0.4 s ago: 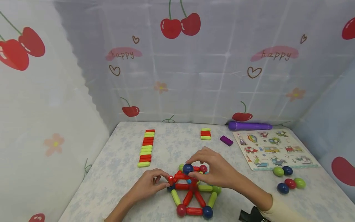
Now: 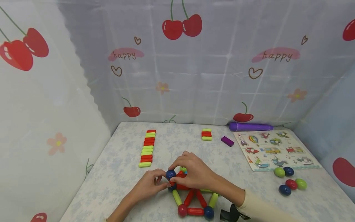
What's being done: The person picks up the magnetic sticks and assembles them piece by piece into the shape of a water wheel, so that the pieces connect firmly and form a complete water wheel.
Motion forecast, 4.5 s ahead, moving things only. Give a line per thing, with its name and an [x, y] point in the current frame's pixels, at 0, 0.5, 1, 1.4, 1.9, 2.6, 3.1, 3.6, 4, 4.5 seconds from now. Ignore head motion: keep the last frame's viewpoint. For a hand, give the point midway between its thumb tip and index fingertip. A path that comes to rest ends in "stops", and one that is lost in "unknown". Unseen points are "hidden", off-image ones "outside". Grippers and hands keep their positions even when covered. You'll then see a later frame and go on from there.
lime green magnetic stick: [145, 165] [145, 165] [145, 165] [146, 164] [146, 165] [176, 180] [188, 184] stops
left hand: [173, 182] [171, 177] [172, 175] [150, 165] [147, 167] [178, 180] [192, 189] [180, 172] [149, 162] [150, 167]
right hand: [172, 176] [177, 177] [187, 178] [192, 178] [194, 176] [198, 175] stops

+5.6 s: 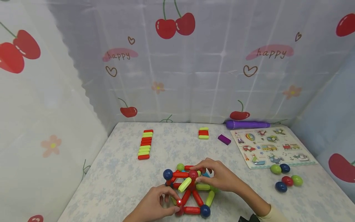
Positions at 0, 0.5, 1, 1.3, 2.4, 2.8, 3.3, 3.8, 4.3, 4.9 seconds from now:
lime green magnetic ball: [276, 170] [276, 170] [276, 170] [275, 169] [206, 175] [181, 196] [177, 198] stops
left hand: [181, 204] [182, 204] [181, 204] [181, 204] [181, 204] [167, 184] [171, 174] [171, 173] [172, 173] [161, 163]
right hand: [194, 174] [217, 168] [278, 167] [275, 168] [209, 174] [182, 197] [178, 200] [186, 186] [187, 186] [193, 178]

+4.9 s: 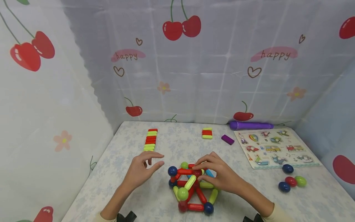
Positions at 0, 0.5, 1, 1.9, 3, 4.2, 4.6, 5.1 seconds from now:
red magnetic stick: [149, 155] [149, 155] [149, 156] [172, 159] [205, 182] stops
lime green magnetic stick: [207, 137] [207, 137] [207, 137] [207, 137] [207, 137] [208, 141] [217, 149] [217, 191]
left hand: [166, 161] [148, 156] [149, 158] [172, 160] [202, 177] [191, 173] stops
right hand: [197, 175] [198, 174] [199, 174] [201, 171] [211, 159] [212, 143] [219, 152] [219, 190]

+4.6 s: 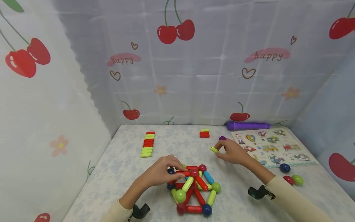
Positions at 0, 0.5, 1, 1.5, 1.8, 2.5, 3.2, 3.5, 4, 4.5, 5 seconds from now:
lime green magnetic stick: [214, 150] [214, 192] [208, 204] stops
dark blue magnetic ball: [282, 186] [282, 186] [282, 186] [282, 186] [282, 186] [280, 187] [228, 190] [212, 195] [210, 198] stops
right hand: [216, 153] [216, 191] [209, 205] [255, 191] [279, 197] [280, 192] [228, 190] [214, 195] [211, 198] [219, 160] [208, 138]

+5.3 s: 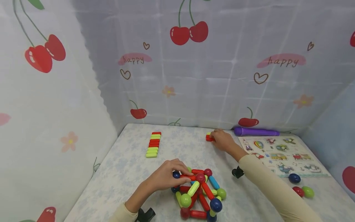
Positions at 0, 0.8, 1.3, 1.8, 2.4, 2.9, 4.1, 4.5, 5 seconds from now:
red magnetic stick: [210, 140] [215, 164] [213, 177] stops
red magnetic stick: [209, 136] [209, 136] [209, 136] [209, 136] [209, 136] [212, 146] [226, 186] stops
right hand: [213, 141] [215, 165] [214, 178] [214, 166] [214, 136] [214, 148] [226, 186] [226, 186] [274, 167]

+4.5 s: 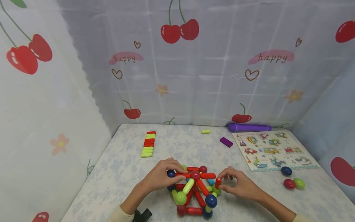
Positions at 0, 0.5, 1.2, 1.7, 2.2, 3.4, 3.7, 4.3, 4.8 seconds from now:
dark blue magnetic ball: [286, 171] [286, 171] [286, 171] [272, 164] [227, 173] [220, 176] stops
left hand: [188, 176] [188, 176] [188, 176] [189, 176] [188, 176] [188, 176] [188, 176] [187, 174] [157, 157]
right hand: [221, 183] [267, 162] [288, 171] [273, 163] [229, 172] [221, 175] stops

